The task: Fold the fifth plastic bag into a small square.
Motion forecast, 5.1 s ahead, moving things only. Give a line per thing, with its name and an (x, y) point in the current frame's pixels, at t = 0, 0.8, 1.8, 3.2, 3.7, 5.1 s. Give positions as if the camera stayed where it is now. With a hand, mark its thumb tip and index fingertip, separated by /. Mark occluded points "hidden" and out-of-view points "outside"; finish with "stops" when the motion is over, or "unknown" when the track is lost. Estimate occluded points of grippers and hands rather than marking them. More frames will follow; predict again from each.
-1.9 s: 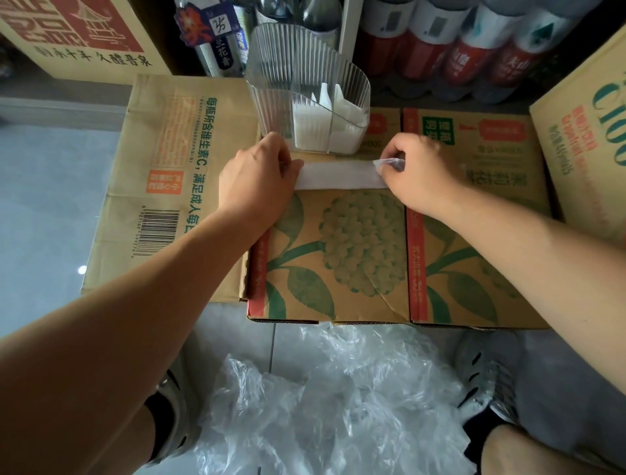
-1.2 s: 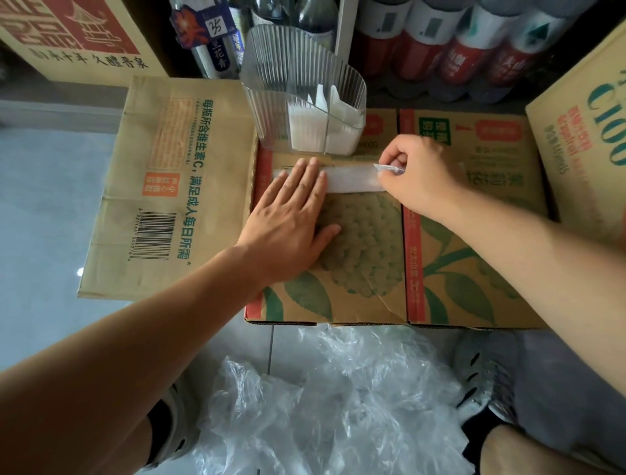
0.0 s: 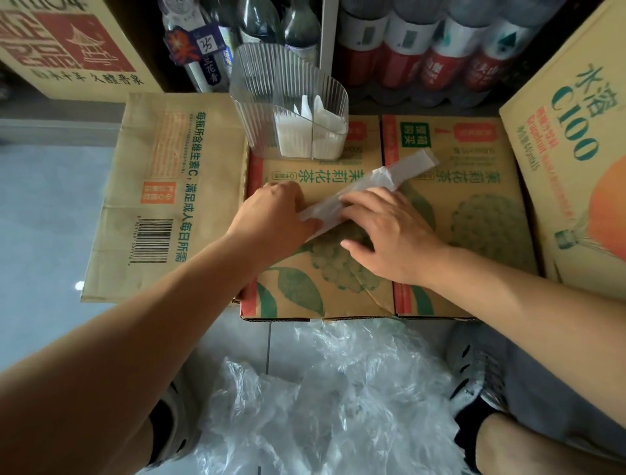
translucent plastic bag: (360, 190) (356, 193) (349, 194) (341, 200) stops
left hand: (319, 218)/(302, 202) (316, 207)/(314, 203) (347, 213)/(335, 195) (322, 214)/(313, 202) (349, 264)/(338, 216) (346, 269)/(331, 218)
right hand: (343, 242)/(341, 216) (342, 244)/(343, 214) (357, 183)/(362, 195) (352, 169)/(361, 166) (355, 166)/(359, 168) (346, 171)/(351, 167)

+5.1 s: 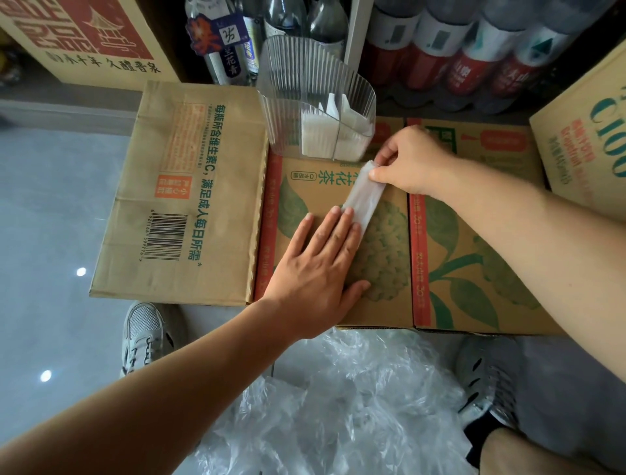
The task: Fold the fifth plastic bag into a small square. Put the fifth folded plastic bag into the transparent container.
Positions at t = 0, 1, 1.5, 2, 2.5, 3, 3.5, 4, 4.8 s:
translucent plastic bag: (362, 200) (366, 226) (377, 260) (378, 239) (357, 210) (372, 72) (354, 118) (358, 123) (358, 128)
left hand: (364, 277)/(351, 223) (361, 248)/(383, 228) (360, 280)/(391, 288) (376, 254)/(386, 250) (357, 221)/(361, 224) (315, 141)/(252, 104) (304, 137)/(283, 112) unknown
right hand: (368, 174)/(373, 171) (377, 243)/(377, 241) (367, 241)/(372, 237) (368, 226)/(371, 212) (362, 203)/(364, 204) (378, 66)/(381, 67) (354, 107)/(358, 110) (363, 163)/(362, 130) (349, 157)/(347, 113)

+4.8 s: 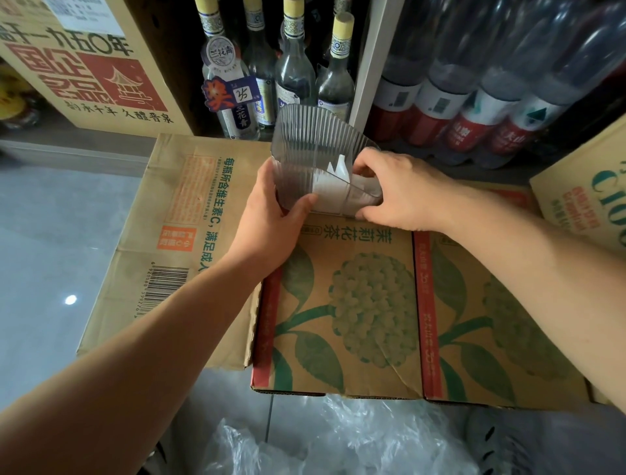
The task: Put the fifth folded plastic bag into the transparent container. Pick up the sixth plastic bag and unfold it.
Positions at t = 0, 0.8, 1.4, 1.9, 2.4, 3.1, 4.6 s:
translucent plastic bag: hidden hidden outside outside outside outside (360, 314)
left hand: (310, 196)/(295, 171) (312, 204)/(292, 174) (300, 403)/(302, 402) outside/(239, 423) (254, 460)/(233, 464) (342, 319)/(300, 289) (272, 236)/(285, 262)
right hand: (355, 215)/(354, 172) (364, 212)/(365, 169) (353, 437)/(352, 430) outside/(293, 464) outside (409, 337)/(419, 349) (444, 250)/(449, 251)

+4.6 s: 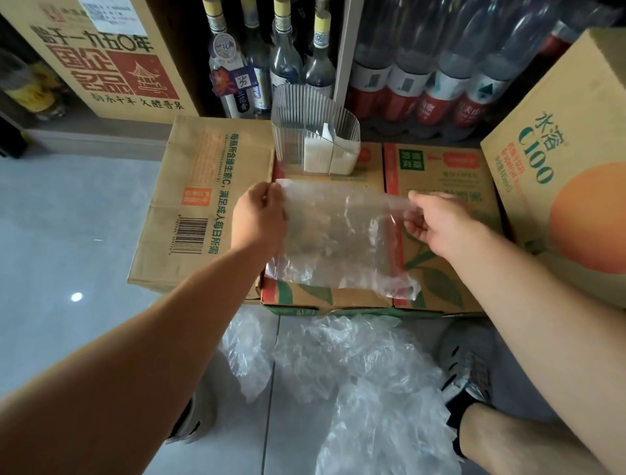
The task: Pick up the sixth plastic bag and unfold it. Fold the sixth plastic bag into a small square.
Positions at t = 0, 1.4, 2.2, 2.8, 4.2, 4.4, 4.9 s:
translucent plastic bag: (339, 235) (353, 242) (358, 240) (357, 241) (339, 234) (335, 228) (336, 220)
left hand: (273, 186)/(283, 205) (325, 242)/(304, 203) (327, 278)/(307, 227) (327, 285)/(308, 223) (299, 235)/(295, 240) (292, 211)/(290, 213) (295, 194)/(282, 197)
right hand: (407, 196)/(411, 197) (441, 194)/(437, 186) (436, 253)/(440, 264) (445, 247)/(448, 228) (363, 253)/(365, 248) (361, 226)/(369, 228) (365, 201)/(371, 200)

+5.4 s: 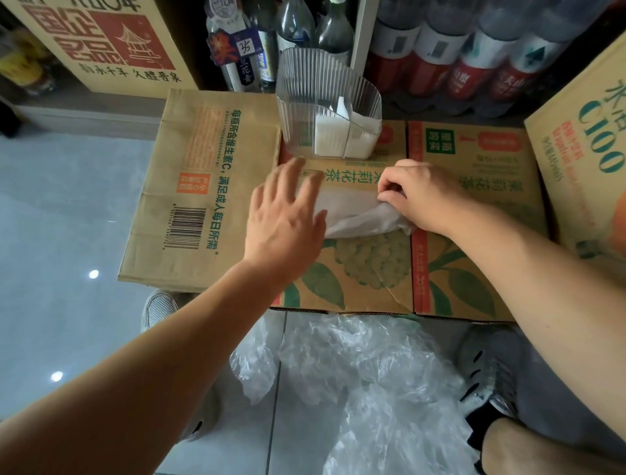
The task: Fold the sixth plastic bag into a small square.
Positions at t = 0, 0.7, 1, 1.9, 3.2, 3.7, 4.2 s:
translucent plastic bag: (352, 213) (355, 219) (364, 219) (345, 215) (349, 202) (360, 203) (367, 201)
left hand: (321, 211)/(314, 175) (345, 244)/(321, 193) (344, 244)/(316, 194) (331, 247)/(319, 215) (316, 191)/(299, 177) (337, 231)/(333, 193) (345, 239)/(335, 193)
right hand: (379, 194)/(381, 195) (371, 257)/(366, 215) (399, 226)/(405, 199) (366, 233)/(372, 231) (383, 192)/(392, 197) (385, 191)/(394, 194) (352, 235)/(348, 197)

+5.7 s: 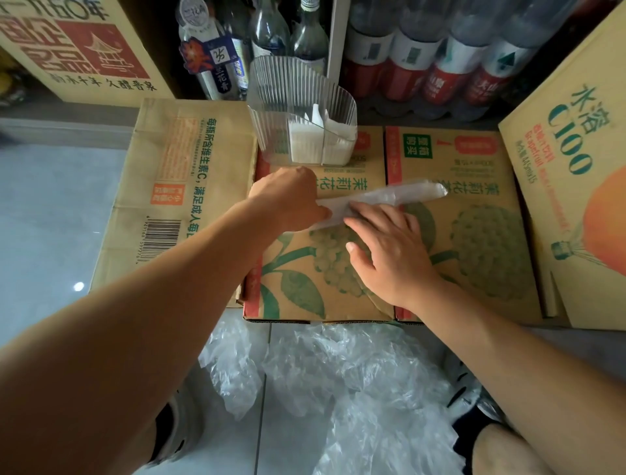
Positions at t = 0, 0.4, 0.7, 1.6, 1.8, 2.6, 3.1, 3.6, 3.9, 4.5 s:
translucent plastic bag: (354, 204) (361, 202) (347, 218) (361, 300) (388, 260) (470, 200) (485, 134) (480, 143) (444, 139) (433, 186)
left hand: (328, 210)/(309, 199) (334, 209)/(325, 214) (338, 240)/(339, 246) (336, 261)/(365, 256) (340, 259)/(376, 163) (405, 286)/(482, 208) (472, 246)/(476, 238) (464, 267)/(381, 215) (543, 209)/(420, 134) (437, 233)/(477, 179)
right hand: (351, 244)/(348, 222) (353, 247)/(346, 224) (364, 240)/(355, 227) (410, 402)/(409, 427) (500, 331)/(460, 319) (515, 124)/(473, 142) (542, 80)/(508, 103) (519, 99)/(507, 98) (478, 79)/(484, 99) (484, 71)/(445, 66)

